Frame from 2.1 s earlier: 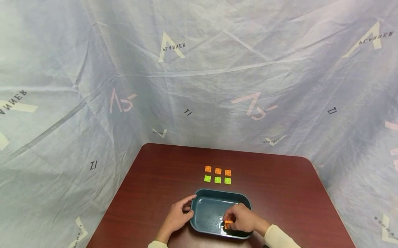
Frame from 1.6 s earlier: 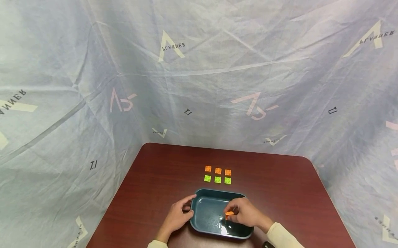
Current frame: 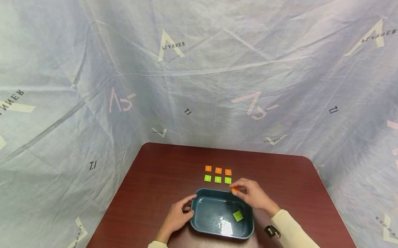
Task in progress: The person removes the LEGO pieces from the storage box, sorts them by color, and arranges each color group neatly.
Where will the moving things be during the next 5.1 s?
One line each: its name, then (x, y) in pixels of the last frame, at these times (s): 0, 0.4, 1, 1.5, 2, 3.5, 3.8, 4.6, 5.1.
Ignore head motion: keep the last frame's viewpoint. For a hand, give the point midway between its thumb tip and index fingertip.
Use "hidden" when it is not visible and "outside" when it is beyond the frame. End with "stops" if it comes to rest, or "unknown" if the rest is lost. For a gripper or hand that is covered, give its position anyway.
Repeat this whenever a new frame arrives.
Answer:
orange square LEGO plate: (234, 191) (237, 182) (237, 174) stops
right hand: (231, 192) (235, 184) (235, 175) (235, 174) (236, 174) (240, 176) (240, 185) (232, 212) (233, 219)

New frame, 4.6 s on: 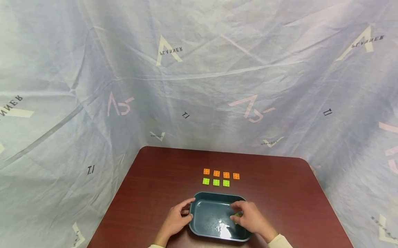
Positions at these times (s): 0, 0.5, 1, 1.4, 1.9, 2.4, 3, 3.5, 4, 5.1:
lime green square LEGO plate: (236, 218) (235, 218) (230, 219) (228, 218) (228, 213) (233, 202) (238, 188) (240, 184) (239, 183) (236, 185)
right hand: (231, 214) (232, 221) (229, 222) (227, 220) (227, 215) (231, 203) (237, 189) (240, 186) (239, 184) (236, 187)

